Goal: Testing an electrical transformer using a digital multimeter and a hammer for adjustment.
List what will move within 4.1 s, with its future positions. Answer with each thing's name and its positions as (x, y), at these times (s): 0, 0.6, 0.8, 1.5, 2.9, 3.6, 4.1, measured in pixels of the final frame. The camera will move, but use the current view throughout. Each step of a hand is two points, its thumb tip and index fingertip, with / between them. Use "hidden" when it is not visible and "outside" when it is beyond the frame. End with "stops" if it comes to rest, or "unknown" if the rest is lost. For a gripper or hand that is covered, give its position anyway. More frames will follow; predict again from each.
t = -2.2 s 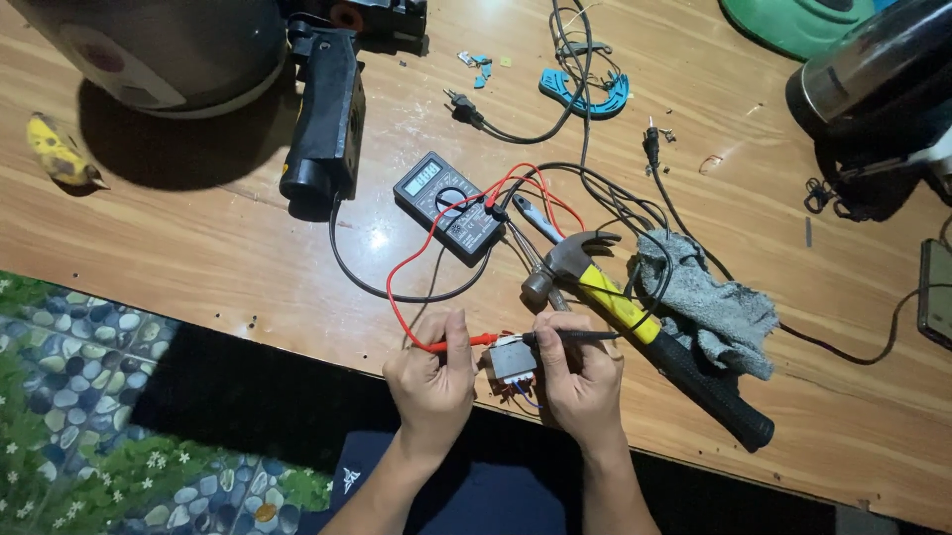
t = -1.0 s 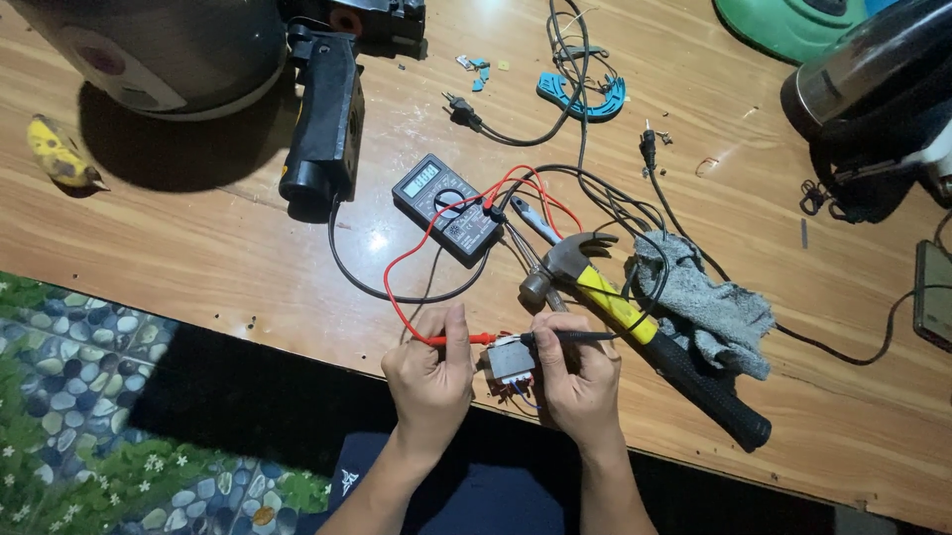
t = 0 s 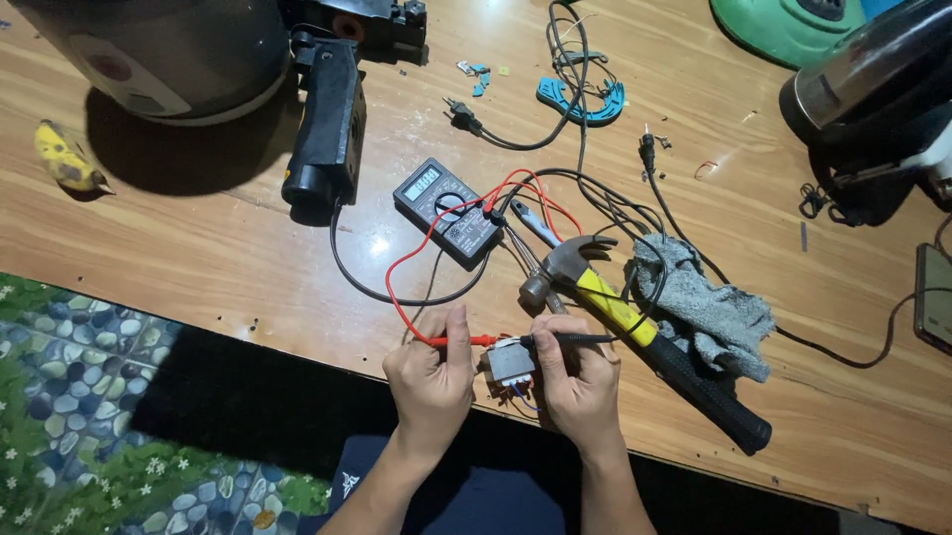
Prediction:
red multimeter probe: (470, 340) (469, 342) (469, 342) (469, 343) (470, 343) (472, 345) (478, 371)
black multimeter probe: (570, 339) (570, 339) (570, 339) (571, 341) (570, 341) (571, 343) (588, 376)
left hand: (463, 313)/(471, 332) (462, 314)/(469, 335) (462, 314)/(471, 331) (464, 316)/(471, 336) (463, 316)/(470, 337) (464, 320)/(472, 335) (468, 344)/(475, 354)
right hand: (536, 336)/(534, 332) (535, 336)/(533, 332) (535, 337)/(533, 333) (536, 338)/(533, 334) (538, 339)/(536, 335) (539, 342)/(536, 338) (557, 372)/(555, 370)

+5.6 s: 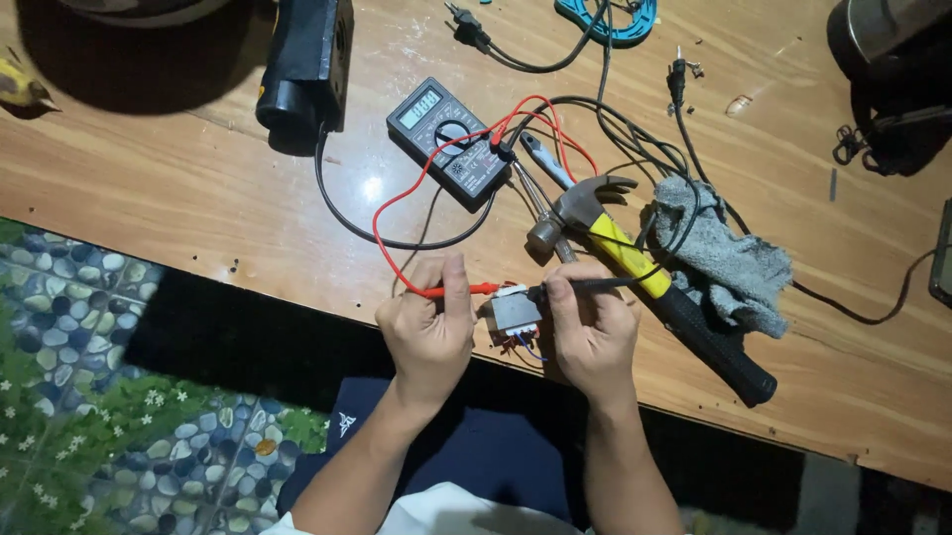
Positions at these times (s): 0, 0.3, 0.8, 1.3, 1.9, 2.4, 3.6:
red multimeter probe: (470, 290) (467, 290) (468, 291) (471, 292) (491, 287) (543, 210) (678, 196)
black multimeter probe: (580, 285) (581, 282) (571, 280) (575, 282) (547, 286) (595, 215) (674, 237)
left hand: (452, 252)/(467, 288) (451, 252)/(468, 284) (453, 253)/(471, 281) (456, 252)/(472, 282) (490, 256)/(496, 271) (502, 276)/(478, 249) (416, 306)/(417, 296)
right hand: (552, 277)/(543, 285) (551, 273)/(542, 281) (541, 274)/(535, 284) (549, 272)/(541, 283) (518, 283)/(506, 279) (568, 233)/(548, 226) (699, 258)/(726, 197)

